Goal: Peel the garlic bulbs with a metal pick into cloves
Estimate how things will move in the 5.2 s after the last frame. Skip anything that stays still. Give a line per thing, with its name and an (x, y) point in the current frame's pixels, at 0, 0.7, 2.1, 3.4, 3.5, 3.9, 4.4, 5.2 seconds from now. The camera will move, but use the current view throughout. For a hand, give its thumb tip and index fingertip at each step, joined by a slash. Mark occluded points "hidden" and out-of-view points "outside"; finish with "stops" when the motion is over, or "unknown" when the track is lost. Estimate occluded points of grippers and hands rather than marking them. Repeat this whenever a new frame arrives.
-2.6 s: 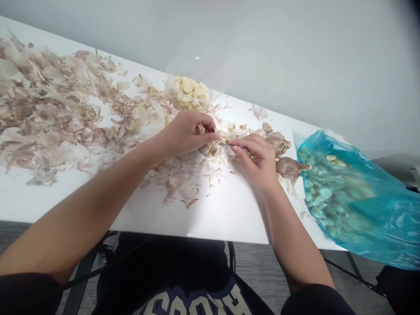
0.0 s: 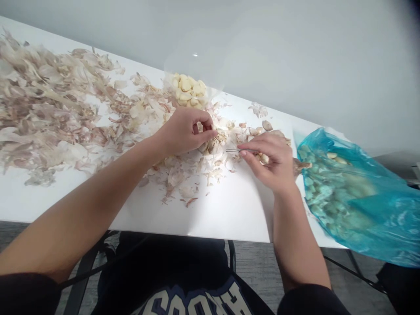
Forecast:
thin metal pick: (238, 151) (225, 152) hidden (227, 147) (225, 147) (222, 148) stops
right hand: (240, 153)/(238, 150) (228, 153)/(224, 153) unknown

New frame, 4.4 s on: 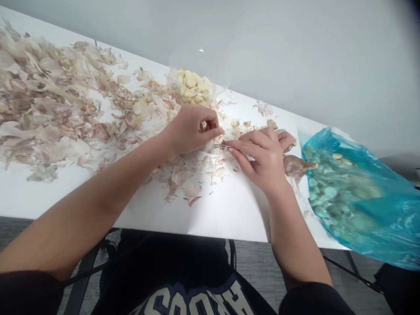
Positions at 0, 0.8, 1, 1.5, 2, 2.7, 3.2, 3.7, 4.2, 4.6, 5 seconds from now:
partly peeled garlic bulb: (215, 142) (215, 142) (215, 142) (215, 142) (215, 141) (215, 142) (214, 140) (209, 136) stops
thin metal pick: (226, 145) (225, 146) (224, 147) (226, 149) (226, 147) (226, 154) (221, 153) (226, 156) (231, 145) (227, 153) (232, 148)
left hand: (220, 131)/(211, 134) (219, 130)/(211, 134) (219, 130)/(210, 134) (218, 129)/(210, 134) (219, 130)/(210, 135) (219, 129)/(209, 135) (217, 127)/(209, 132) (214, 121)/(209, 129) stops
right hand: (232, 149)/(226, 144) (230, 149)/(225, 145) (229, 149)/(223, 146) (231, 153)/(225, 149) (231, 149)/(223, 147) (233, 157)/(227, 156) (228, 154)/(221, 152) (233, 155)/(230, 156) (238, 150)/(234, 146) (232, 154)/(226, 153) (237, 151)/(233, 147)

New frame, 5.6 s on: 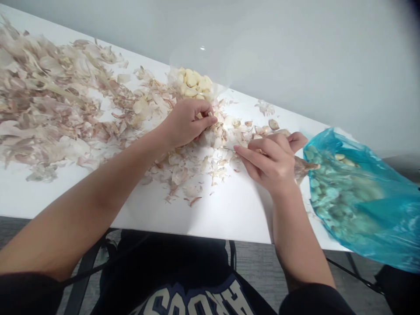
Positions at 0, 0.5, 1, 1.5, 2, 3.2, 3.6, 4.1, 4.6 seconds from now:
thin metal pick: (234, 151) (231, 154) (236, 150) (239, 140) (233, 141) (235, 142) (232, 142) (234, 149) (233, 146)
left hand: (218, 121)/(209, 129) (218, 120)/(210, 128) (217, 119)/(209, 128) (210, 113)/(207, 121) (207, 113)/(206, 122) (214, 121)/(211, 128) (217, 125)/(213, 131) stops
right hand: (242, 153)/(233, 150) (236, 156)/(230, 156) (240, 152)/(237, 149) (243, 145)/(239, 140) (238, 147)/(233, 142) (238, 145)/(235, 141) (236, 146)/(231, 142) (237, 151)/(234, 151) (236, 148)/(232, 147)

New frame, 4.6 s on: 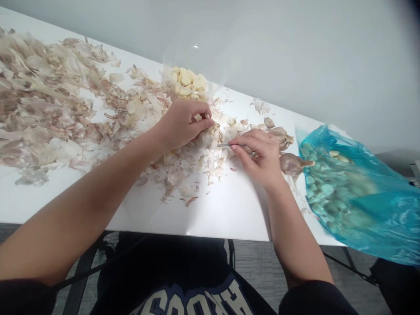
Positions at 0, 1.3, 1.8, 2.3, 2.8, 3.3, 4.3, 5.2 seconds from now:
thin metal pick: (228, 145) (228, 147) (223, 155) (226, 147) (225, 154) (230, 143) (230, 143) (235, 143)
left hand: (212, 123)/(207, 128) (212, 123)/(207, 128) (210, 121)/(207, 127) (209, 120)/(206, 126) (209, 120)/(206, 126) (209, 120)/(206, 126) (205, 116)/(201, 124) (206, 116)/(201, 124)
right hand: (232, 147)/(228, 146) (231, 148)/(228, 148) (227, 154)/(222, 155) (231, 150)/(225, 147) (231, 154)/(226, 155) (235, 146)/(233, 142) (237, 148)/(230, 143) (239, 147)/(235, 144)

